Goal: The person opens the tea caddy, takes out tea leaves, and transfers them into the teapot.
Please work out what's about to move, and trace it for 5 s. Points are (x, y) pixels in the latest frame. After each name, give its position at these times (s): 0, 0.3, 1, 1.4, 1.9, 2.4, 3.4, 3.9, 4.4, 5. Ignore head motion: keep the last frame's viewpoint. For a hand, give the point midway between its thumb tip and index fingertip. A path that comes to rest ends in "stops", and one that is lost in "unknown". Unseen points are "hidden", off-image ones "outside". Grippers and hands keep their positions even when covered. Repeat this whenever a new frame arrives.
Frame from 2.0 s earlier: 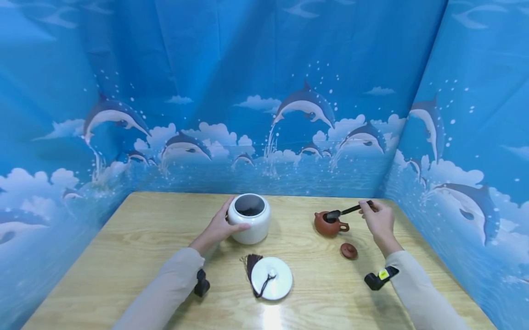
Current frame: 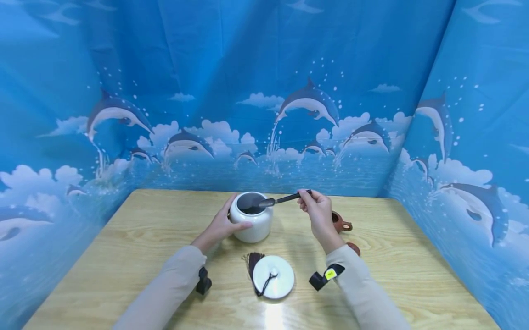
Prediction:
dark tea scoop: (285, 199) (274, 198) (261, 197) (261, 201) (261, 202) (261, 202) stops
right hand: (298, 190) (285, 190) (264, 192) (261, 200) (261, 200) (264, 200) (266, 200) (271, 196) (265, 202) (267, 201)

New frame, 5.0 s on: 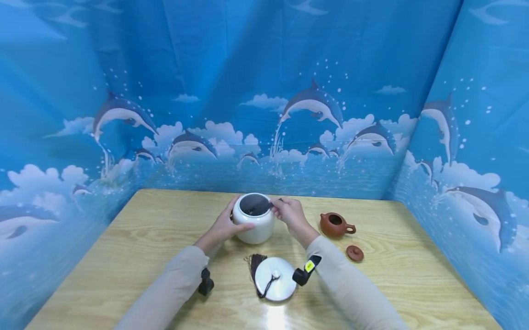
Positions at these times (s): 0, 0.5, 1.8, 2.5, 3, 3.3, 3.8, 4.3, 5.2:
dark tea scoop: (268, 205) (268, 206) (280, 199) (303, 199) (327, 202) (344, 207) (360, 216) (357, 219) (354, 216)
scoopful of dark tea leaves: (253, 211) (251, 209) (261, 200) (284, 197) (307, 199) (324, 202) (341, 213) (338, 218) hidden
right hand: (269, 203) (276, 199) (293, 193) (317, 194) (341, 198) (359, 204) (376, 212) (371, 214) (367, 210)

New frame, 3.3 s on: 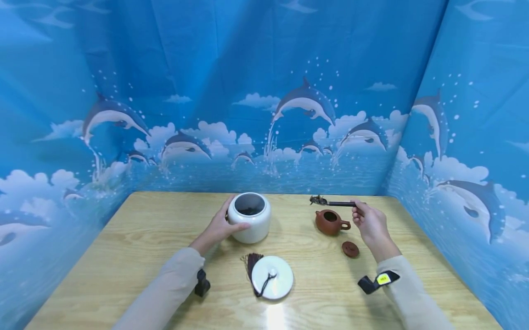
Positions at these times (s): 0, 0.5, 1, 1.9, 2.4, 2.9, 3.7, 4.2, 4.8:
dark tea scoop: (338, 204) (354, 213) (350, 215) (346, 213) (344, 209) (323, 219) (305, 238) (302, 242) (300, 242)
scoopful of dark tea leaves: (318, 200) (335, 210) (333, 215) hidden hidden hidden hidden hidden hidden
right hand: (353, 200) (370, 208) (364, 211) (361, 207) (359, 205) (338, 216) (319, 242) (316, 249) (313, 251)

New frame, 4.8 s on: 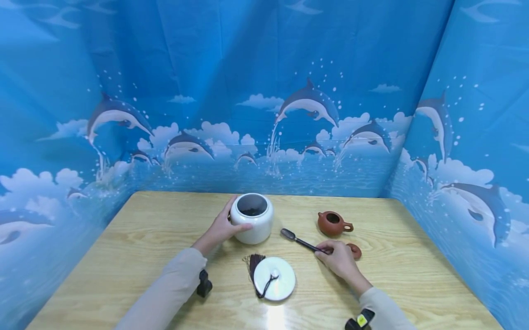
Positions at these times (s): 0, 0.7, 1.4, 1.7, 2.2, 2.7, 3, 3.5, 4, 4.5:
small brown clay teapot lid: (355, 251) (355, 251) (355, 251) (355, 251) (355, 251) (355, 251) (354, 251) (354, 251) (353, 250) (355, 237)
left hand: (243, 209) (243, 209) (245, 203) (258, 195) (297, 196) (319, 207) (322, 217) (326, 222) stops
right hand: (316, 252) (315, 253) (330, 243) (343, 238) (354, 242) (354, 247) (353, 247) (352, 248) (352, 247) (353, 234)

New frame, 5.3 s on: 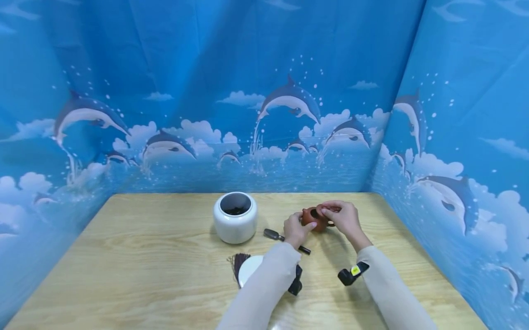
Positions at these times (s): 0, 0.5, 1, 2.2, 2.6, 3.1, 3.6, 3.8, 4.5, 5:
white tea caddy lid with tassel: (250, 270) (250, 270) (250, 270) (250, 270) (250, 270) (250, 270) (250, 270) (250, 270) (255, 281) (252, 281)
left hand: (310, 218) (310, 219) (310, 219) (302, 206) (292, 193) (272, 181) (241, 184) (232, 190) (223, 209) (226, 210)
right hand: (323, 208) (316, 207) (316, 210) (314, 210) (312, 213) (292, 229) (270, 253) (262, 261) (257, 273) (255, 275)

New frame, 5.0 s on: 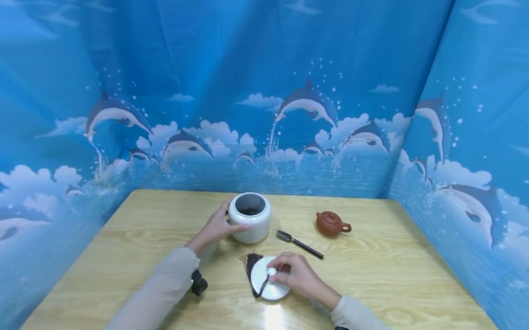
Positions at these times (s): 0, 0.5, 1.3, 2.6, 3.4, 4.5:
white tea caddy lid with tassel: (270, 278) (270, 276) (276, 242) (259, 201) (249, 199) (247, 201)
right hand: (268, 275) (268, 273) (275, 240) (260, 197) (249, 193) (246, 195)

